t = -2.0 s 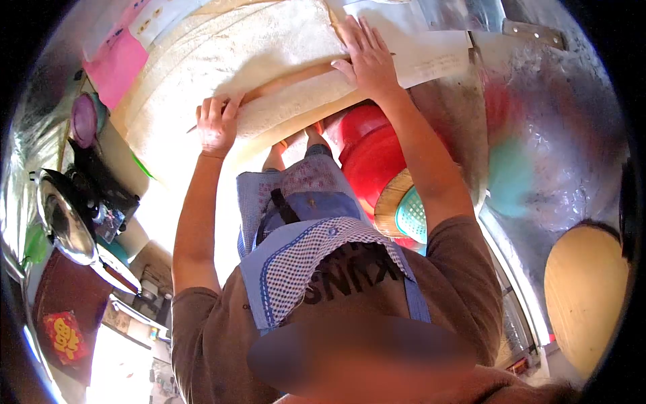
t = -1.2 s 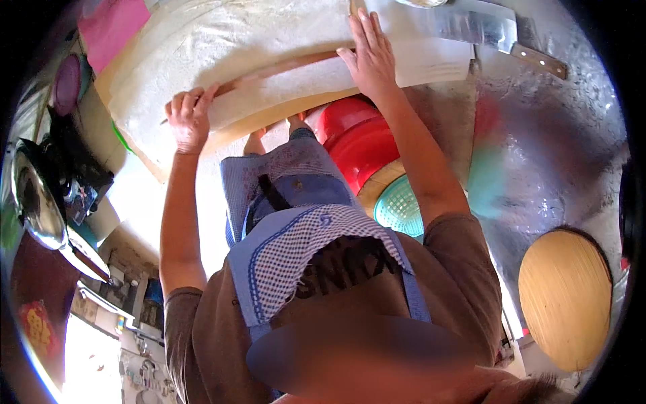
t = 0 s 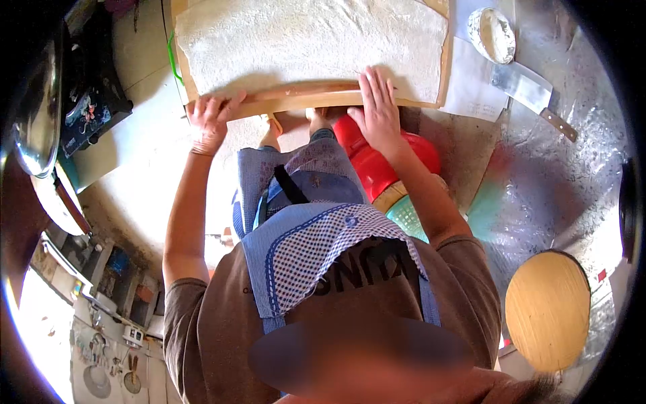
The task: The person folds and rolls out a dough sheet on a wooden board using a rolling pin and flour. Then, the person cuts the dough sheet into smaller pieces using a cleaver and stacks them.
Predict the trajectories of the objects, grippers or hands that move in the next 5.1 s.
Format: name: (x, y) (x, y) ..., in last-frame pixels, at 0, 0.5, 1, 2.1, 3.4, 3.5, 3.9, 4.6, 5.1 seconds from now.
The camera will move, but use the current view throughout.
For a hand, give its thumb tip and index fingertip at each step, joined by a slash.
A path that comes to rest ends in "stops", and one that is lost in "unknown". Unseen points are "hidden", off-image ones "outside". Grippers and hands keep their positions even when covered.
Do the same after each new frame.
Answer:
long tapered wooden rolling pin: (289, 92) (258, 66) (232, 84) (190, 63) (211, 108) (216, 98) (217, 84) (212, 114) (216, 74)
left hand: (227, 108)/(242, 92) (201, 90)/(211, 76) (173, 107)/(185, 93) (144, 85)/(146, 77) (177, 149)/(173, 145) (193, 159)/(189, 155) (248, 150)/(248, 147) (253, 167)/(241, 162) (255, 138)/(241, 134)
right hand: (348, 110)/(362, 75) (315, 71)/(331, 36) (290, 95)/(303, 59) (235, 55)/(239, 17) (249, 111)/(241, 74) (238, 95)/(222, 60) (211, 67)/(175, 53) (178, 106)/(149, 103) (183, 53)/(156, 57)

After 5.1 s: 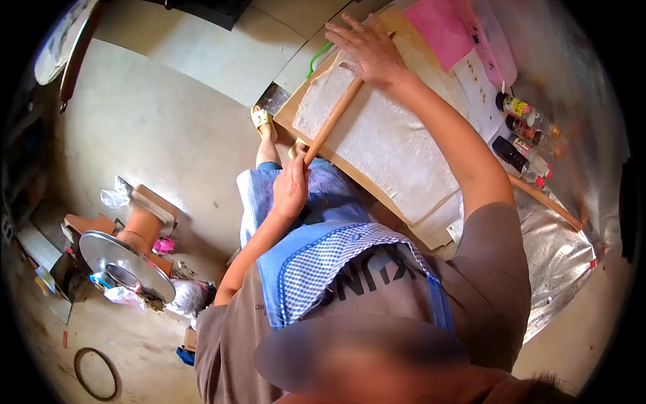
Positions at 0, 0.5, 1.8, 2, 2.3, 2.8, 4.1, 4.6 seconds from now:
long tapered wooden rolling pin: (342, 104) (323, 100) (322, 141) (354, 114) (337, 144) (368, 163) (404, 180) (412, 186)
left hand: (306, 169)/(301, 158) (287, 166)/(279, 154) (265, 116)/(269, 110) (298, 88)/(306, 79) (277, 111)/(285, 106) (333, 153)/(356, 132) (386, 163)/(395, 156) (385, 170)/(394, 165)
right hand: (343, 59)/(326, 32) (315, 49)/(305, 20) (356, 164)/(380, 146) (397, 141)/(422, 130) (368, 179)/(396, 166) (385, 195)/(410, 188) (428, 197)/(449, 195) (431, 204)/(452, 203)

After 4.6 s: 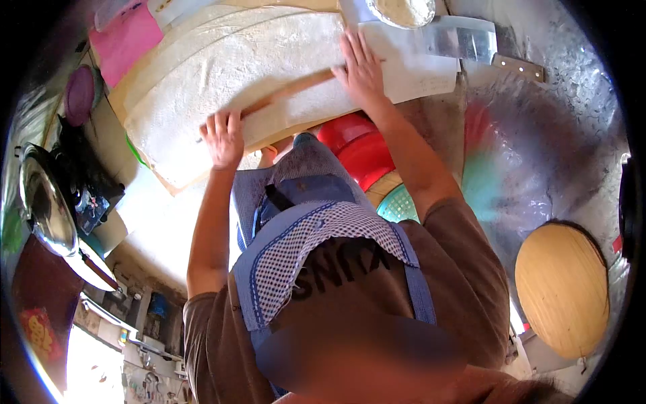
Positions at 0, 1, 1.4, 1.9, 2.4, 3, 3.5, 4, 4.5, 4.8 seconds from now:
long tapered wooden rolling pin: (289, 91) (291, 95) (297, 85) (274, 41) (245, 13) (224, 25) stops
steel cleaver with wooden handle: (474, 44) (474, 44) (474, 44) (474, 44) (472, 42) (395, 86) (177, 160) (172, 163) (190, 152) (211, 138)
left hand: (238, 127)/(237, 116) (227, 125)/(225, 111) (236, 93)/(241, 81) (189, 63)/(193, 52) (182, 55)/(182, 40) (175, 181)/(167, 184) (189, 186)/(178, 176) (189, 183)/(177, 174) (188, 181)/(178, 170) (189, 179)/(179, 169)
right hand: (334, 71)/(346, 41) (342, 87)/(347, 57) (354, 94)/(368, 66) (384, 68)/(390, 46) (497, 56)/(490, 33) (437, 125)/(433, 98) (187, 178)/(181, 161) (182, 178)/(177, 164) (205, 162)/(195, 147) (230, 150)/(216, 132)

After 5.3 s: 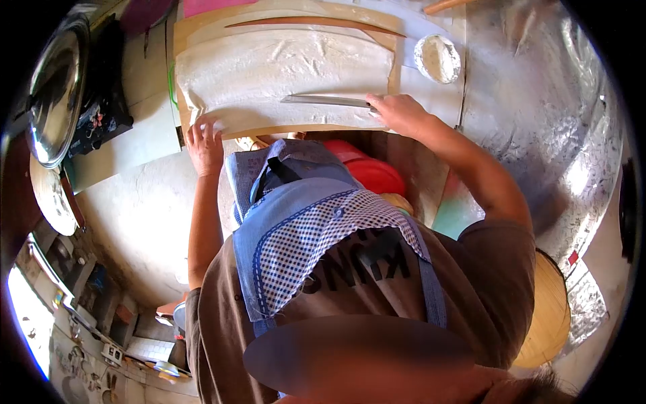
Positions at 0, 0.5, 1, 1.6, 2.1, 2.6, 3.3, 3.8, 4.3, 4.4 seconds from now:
steel cleaver with wooden handle: (338, 101) (408, 116) (438, 132) (381, 125) (312, 134) (289, 159) (364, 180) (369, 172) (347, 153) (345, 151)
long strip of dough: hidden (296, 113) (296, 113) (279, 115) (274, 116) (267, 116) (302, 109) (338, 110) (316, 111) (306, 107)
left hand: (217, 133)/(212, 119) (217, 133)/(213, 118) (207, 127)/(190, 119) (198, 138)/(193, 138) (201, 126)/(199, 126) (188, 123)/(190, 123) (345, 114)/(338, 110) (306, 105)/(299, 95) (282, 103)/(273, 105) (267, 104)/(262, 105)
right hand: (376, 116)/(368, 97) (438, 135)/(437, 121) (459, 155)/(458, 145) (395, 164)/(399, 151) (330, 178)/(334, 159) (289, 206)/(297, 189) (347, 211)/(354, 201) (358, 207)/(365, 195) (341, 195)/(351, 181) (340, 194)/(350, 180)

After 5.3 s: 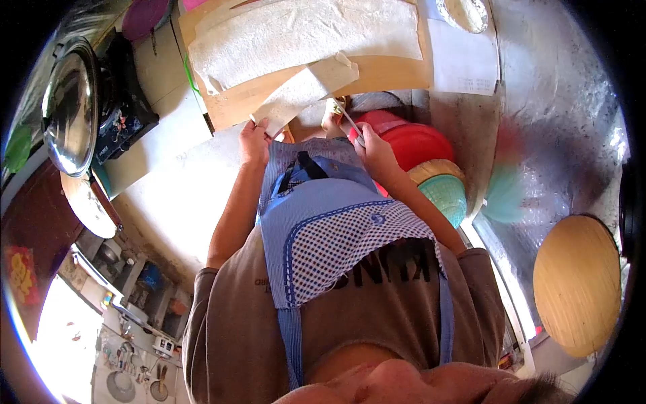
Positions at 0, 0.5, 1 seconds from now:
steel cleaver with wooden handle: (349, 119) (335, 103) (297, 109)
long strip of dough: (301, 90) (299, 90) (273, 100)
right hand: (354, 141)/(357, 126) (353, 150)/(357, 134) (323, 156)/(325, 138)

